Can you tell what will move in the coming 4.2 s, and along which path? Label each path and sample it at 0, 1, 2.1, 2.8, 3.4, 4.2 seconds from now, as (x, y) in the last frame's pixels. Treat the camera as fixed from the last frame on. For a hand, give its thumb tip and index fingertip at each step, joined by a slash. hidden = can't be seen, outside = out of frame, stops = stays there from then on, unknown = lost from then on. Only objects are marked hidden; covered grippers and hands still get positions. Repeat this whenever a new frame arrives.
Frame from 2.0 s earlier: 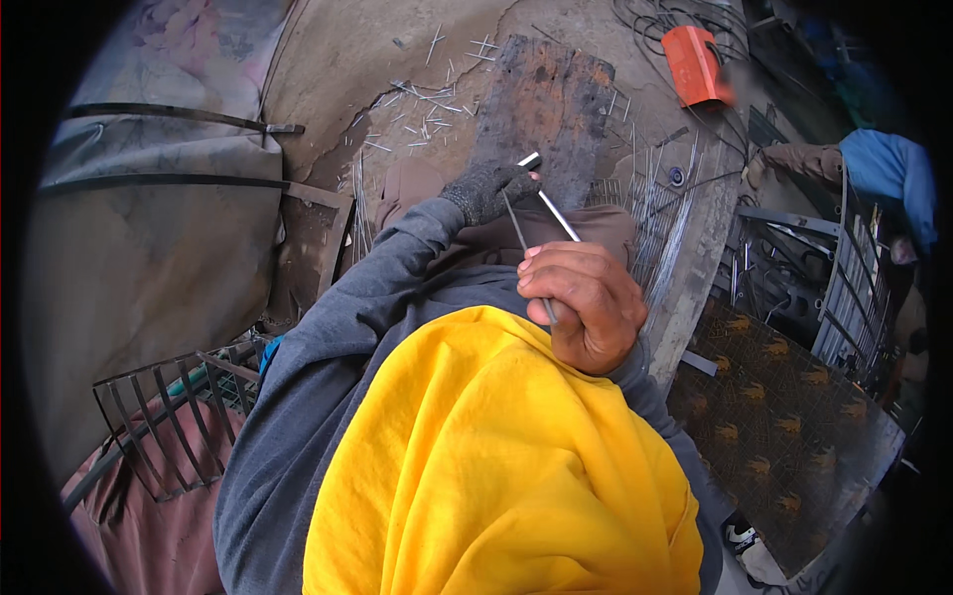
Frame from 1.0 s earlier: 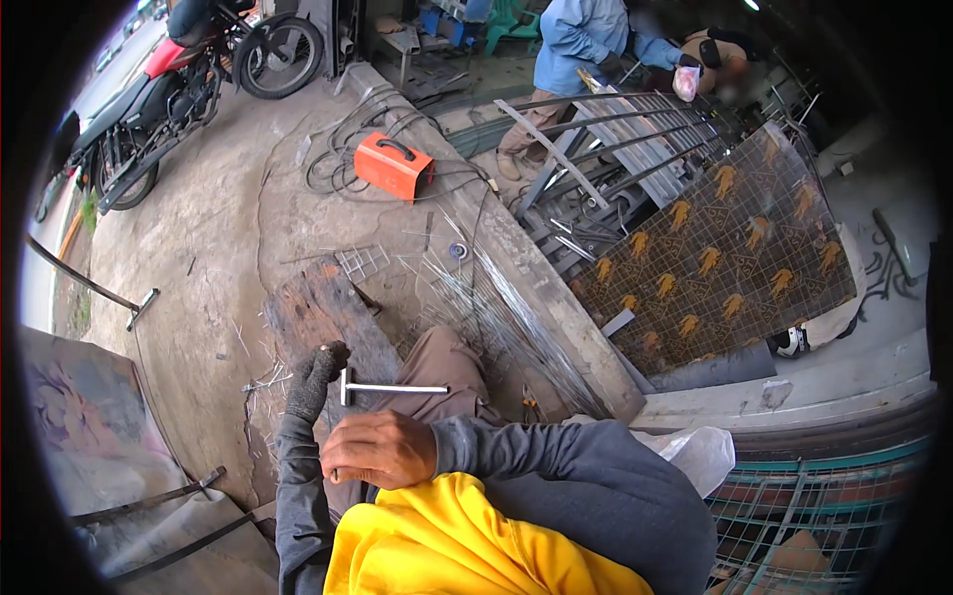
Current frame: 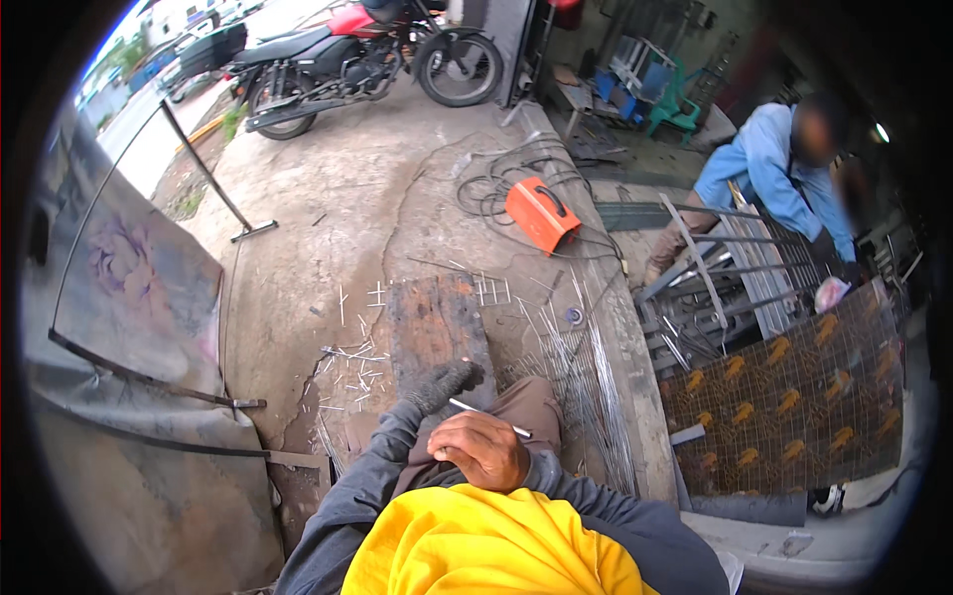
thin metal rod: (428, 454) (412, 432) (439, 437) (419, 438) (432, 430) (441, 437)
left hand: (461, 365)/(473, 371) (467, 362)/(477, 372) (389, 408)/(386, 405) (433, 412)/(418, 393) (435, 415)/(421, 395) (409, 433)/(402, 423)
right hand: (442, 448)/(443, 444) (437, 448)/(437, 445) (462, 438)/(458, 430) (453, 452)/(448, 444) (464, 446)/(459, 439) (464, 457)/(468, 440)

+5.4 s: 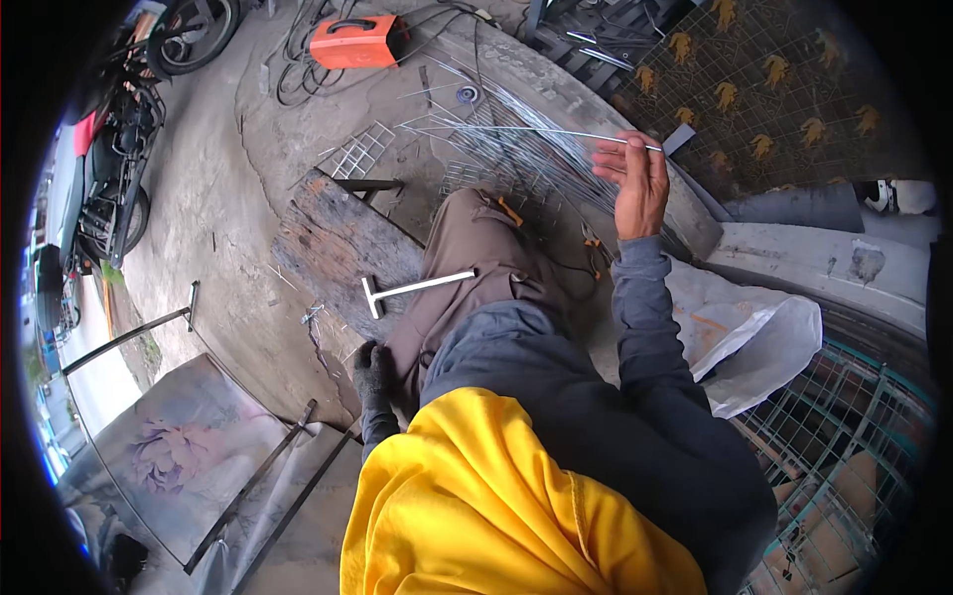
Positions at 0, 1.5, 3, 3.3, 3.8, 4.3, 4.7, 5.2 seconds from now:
small steel hammer: (417, 286) (417, 286) (415, 283) (395, 279) (372, 248) (396, 230) (406, 218) (398, 233)
left hand: (379, 350)/(373, 344) (380, 338)/(380, 335) outside outside outside (405, 399)/(412, 402) (425, 390)/(430, 393) (421, 375)/(425, 379)
right hand: (636, 139)/(619, 135) (434, 295)/(439, 272) (448, 279)/(452, 262) (432, 274)/(432, 261) (402, 254)/(426, 242) (424, 244)/(450, 235) (427, 232)/(455, 229) (417, 241)/(442, 241)

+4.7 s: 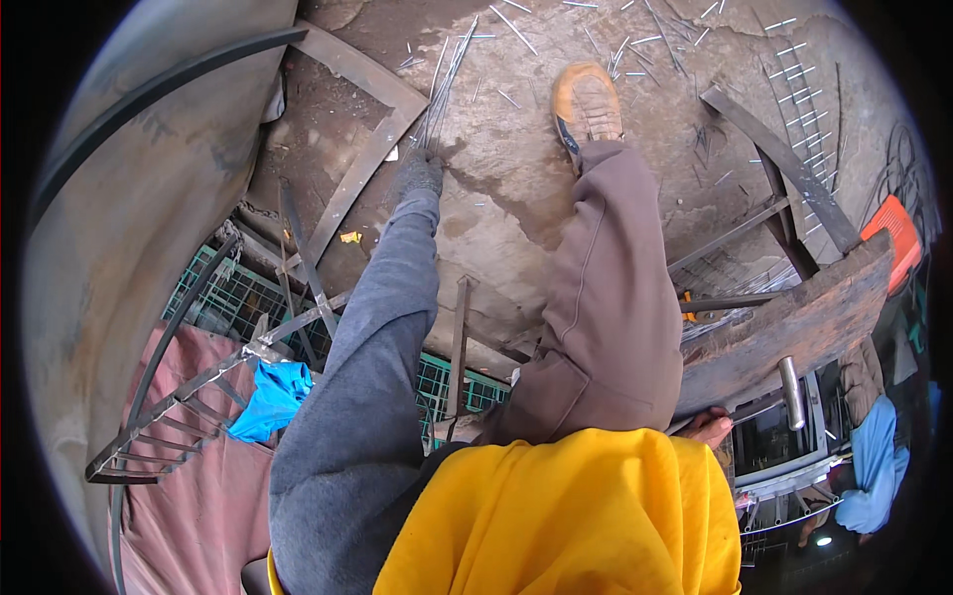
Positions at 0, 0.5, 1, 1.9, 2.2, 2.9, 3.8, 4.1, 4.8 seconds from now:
small steel hammer: (753, 406) (750, 402) (757, 373) (718, 408) (731, 409) (747, 435) (729, 405) (738, 416) (762, 446)
thin metal rod: hidden (470, 142) (457, 132) (641, 268) (645, 261) (644, 288) (659, 287) (658, 272) (665, 285)
left hand: (440, 159)/(430, 158) (477, 168)/(465, 165) (478, 164)/(472, 157) (609, 285)/(609, 261) (616, 273)/(615, 252) (625, 303)/(626, 269) (622, 297)/(614, 269) (619, 283)/(613, 253) (651, 299)/(643, 266)
right hand: (729, 423)/(713, 411) (730, 416)/(713, 404) (722, 383)/(712, 375) (694, 419)/(682, 401) (704, 422)/(688, 401) (722, 444)/(714, 422) (699, 417)/(690, 401) (709, 428)/(702, 412) (728, 455)/(722, 431)

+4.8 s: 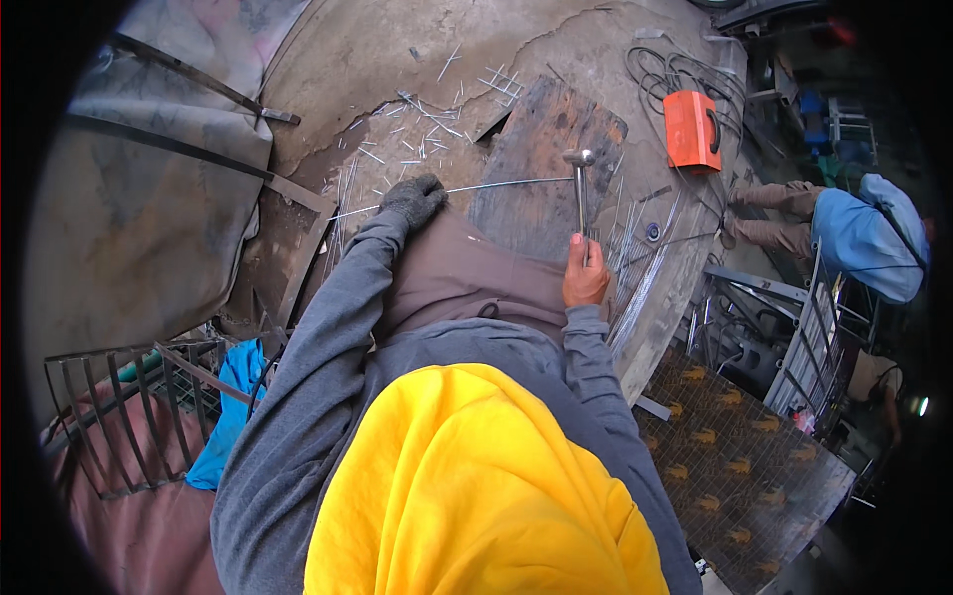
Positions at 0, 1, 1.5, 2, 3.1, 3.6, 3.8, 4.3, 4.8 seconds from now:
small steel hammer: (581, 201) (555, 215) (565, 202) (557, 211) (607, 194) (596, 208) (608, 197) (584, 210) (594, 202)
right hand: (578, 237)/(577, 249) (554, 244)/(559, 257) (559, 239)/(562, 248) (556, 246)/(564, 252) (595, 226)/(593, 241) (593, 232)/(594, 244) (598, 231)/(597, 245) (579, 237)/(580, 250) (584, 235)/(585, 247)

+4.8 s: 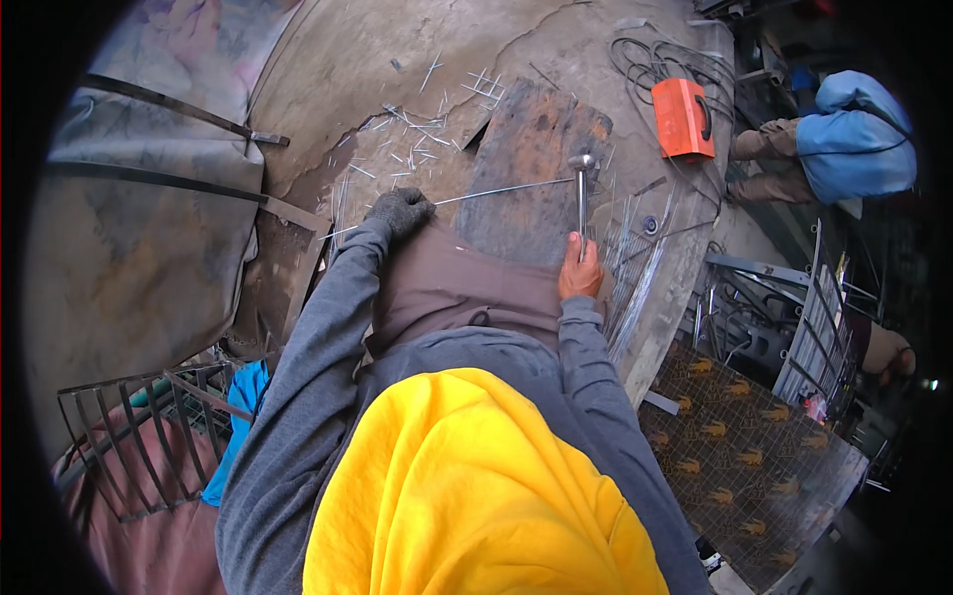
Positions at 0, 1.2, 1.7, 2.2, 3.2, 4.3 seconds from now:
small steel hammer: (582, 202) (570, 217) (559, 235) (552, 222) stops
right hand: (573, 237)/(576, 248) (561, 245)/(566, 259) (556, 264)/(562, 276) (552, 252)/(557, 263) stops

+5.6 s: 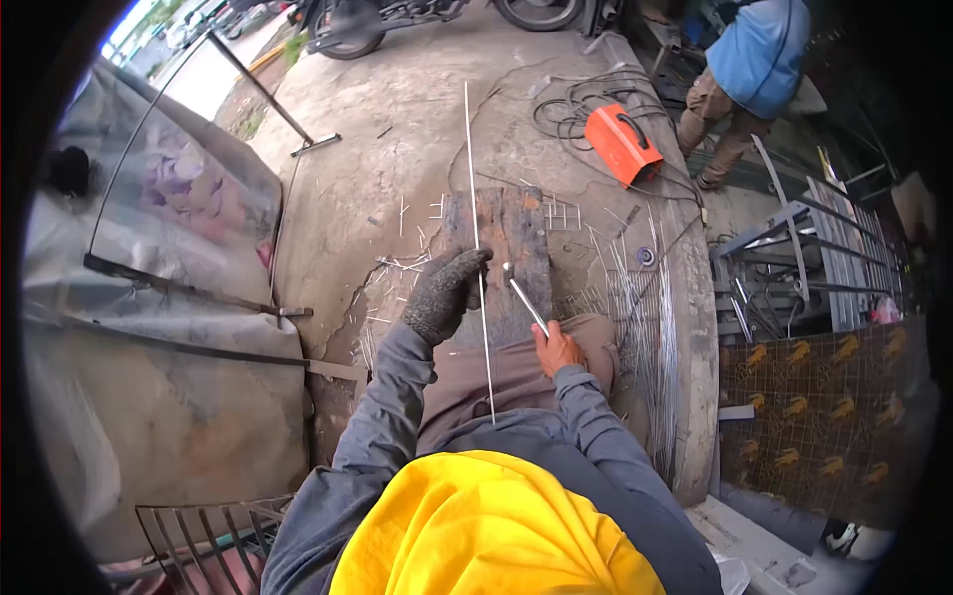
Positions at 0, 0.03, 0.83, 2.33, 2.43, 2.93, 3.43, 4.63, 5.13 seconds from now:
small steel hammer: (527, 302) (523, 303) (516, 300) (530, 291) (522, 286) (513, 288) (525, 307) stops
thin metal rod: (478, 250) (473, 254) (478, 310) (432, 319) (429, 321) (431, 322) (431, 299) (454, 283) (435, 310)
left hand: (463, 261)/(472, 259) (465, 257)/(476, 256) (469, 298)/(483, 294) (399, 347)/(401, 350) (398, 348)/(401, 351) (400, 346)/(402, 347) (403, 338)/(411, 340) (443, 262)/(463, 256) (401, 341)/(405, 343)

